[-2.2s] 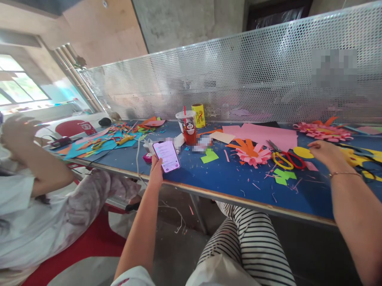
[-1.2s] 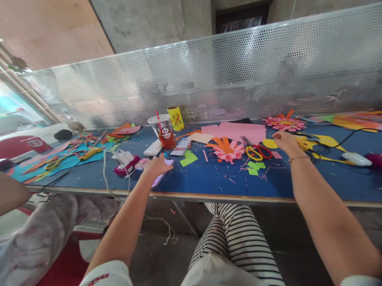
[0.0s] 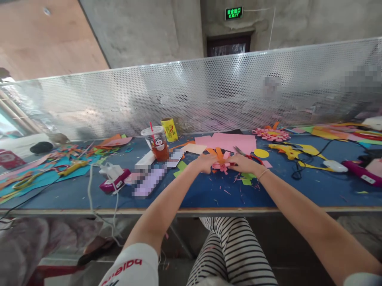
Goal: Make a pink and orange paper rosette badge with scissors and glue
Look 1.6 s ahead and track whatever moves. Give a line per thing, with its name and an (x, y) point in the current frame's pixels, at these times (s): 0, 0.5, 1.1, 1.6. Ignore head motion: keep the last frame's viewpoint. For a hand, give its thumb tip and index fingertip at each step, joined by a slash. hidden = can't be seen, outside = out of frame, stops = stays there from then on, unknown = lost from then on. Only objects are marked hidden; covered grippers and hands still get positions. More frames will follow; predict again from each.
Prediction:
pink and orange paper rosette: (220, 161) (221, 150) (221, 153) (224, 159)
left hand: (210, 171)/(222, 162) (216, 153)/(209, 154) (217, 154)/(215, 149) (172, 170)/(175, 160)
right hand: (228, 168)/(226, 166) (246, 142)/(239, 138) (231, 155)/(230, 149) (232, 158)/(232, 153)

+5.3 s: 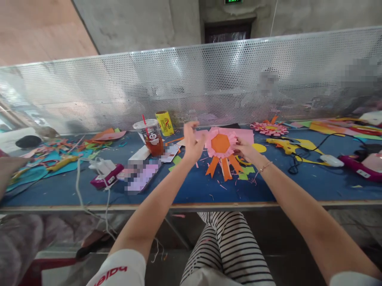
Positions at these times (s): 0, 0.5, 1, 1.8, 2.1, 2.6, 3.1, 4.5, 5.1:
pink and orange paper rosette: (220, 145) (217, 147) (216, 147) (217, 147) (216, 149) (219, 152) (215, 151) (212, 164) (213, 164)
left hand: (205, 138)/(200, 132) (210, 149)/(207, 146) (210, 149)/(207, 146) (211, 152)/(207, 146) (209, 149)/(205, 145) (211, 151)/(209, 144) (205, 148)/(206, 141) (206, 160)/(208, 153) (206, 156)/(206, 147)
right hand: (231, 149)/(230, 141) (227, 150)/(228, 143) (227, 150)/(229, 143) (228, 148)/(229, 142) (228, 149)/(228, 143) (231, 144)/(225, 141) (237, 140)/(231, 134) (246, 144)/(253, 138) (252, 147)/(254, 143)

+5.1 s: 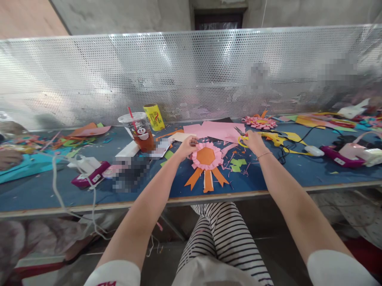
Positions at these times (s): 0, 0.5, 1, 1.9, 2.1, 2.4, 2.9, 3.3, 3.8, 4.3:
pink and orange paper rosette: (206, 157) (205, 155) (205, 152) (203, 147) (203, 147) (203, 147) (203, 147) (203, 148) (204, 148) (206, 157)
scissors with yellow and red handles: (244, 139) (253, 144) stops
pink paper strip: (229, 148) (227, 149) (228, 146) (231, 146) (231, 145) (227, 142) (225, 139) (223, 138) (225, 139) (224, 147)
left hand: (199, 150)/(199, 140) (198, 148)/(199, 139) (196, 146)/(198, 132) (194, 142)/(194, 128) (194, 142)/(193, 129) (194, 142)/(193, 129) (192, 142)/(192, 128) (193, 143)/(192, 128) (193, 142)/(193, 129) (194, 144)/(195, 139)
right hand: (244, 140)/(246, 136) (234, 149)/(227, 144) (234, 147)/(230, 146) (235, 142)/(228, 144) (235, 142)/(228, 144) (231, 143)/(227, 144) (230, 140)/(230, 142) (228, 140)/(230, 143) (232, 140)/(231, 142) (224, 142)/(223, 142)

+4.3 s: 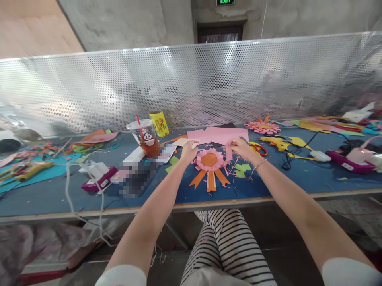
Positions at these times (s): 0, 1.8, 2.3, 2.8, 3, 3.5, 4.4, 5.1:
pink paper strip: (229, 152) (206, 146) (209, 151) (212, 153) (212, 153) (211, 152) (207, 149) (209, 148)
yellow hot glue gun: (277, 144) hidden (245, 126) (233, 132) (232, 133) (233, 132) (269, 143) (278, 147)
left hand: (198, 150)/(200, 144) (207, 149)/(205, 149) (209, 151)/(207, 153) (212, 153)/(211, 155) (213, 154)/(211, 155) (211, 152)/(209, 154) (209, 150)/(208, 149) (210, 152)/(208, 148)

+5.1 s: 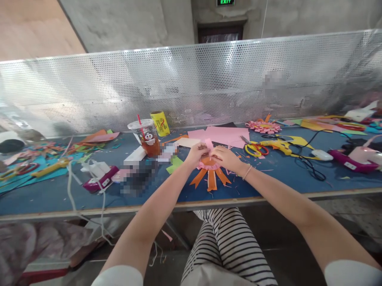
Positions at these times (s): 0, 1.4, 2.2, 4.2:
pink paper strip: (209, 147) (217, 150) (219, 149) (212, 147)
yellow hot glue gun: (278, 146) (278, 146) (278, 146) (260, 133)
left hand: (211, 151)/(208, 148) (214, 154)/(216, 153) (219, 154)/(216, 152) (213, 149)/(210, 151)
right hand: (212, 158)/(210, 159) (216, 148)/(218, 147) (219, 145)/(220, 147) (259, 139)/(265, 133)

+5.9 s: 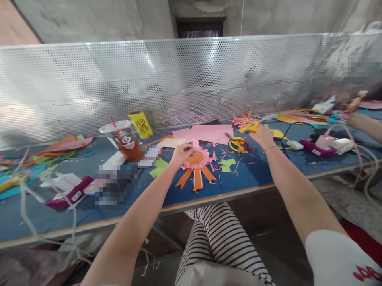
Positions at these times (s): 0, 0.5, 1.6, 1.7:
pink paper strip: (196, 145) (195, 142) (191, 139) (191, 139)
yellow hot glue gun: (249, 127) (275, 136) stops
right hand: (251, 133)/(255, 128) (247, 131)/(244, 131) (211, 137)/(207, 133) (210, 138)/(207, 133)

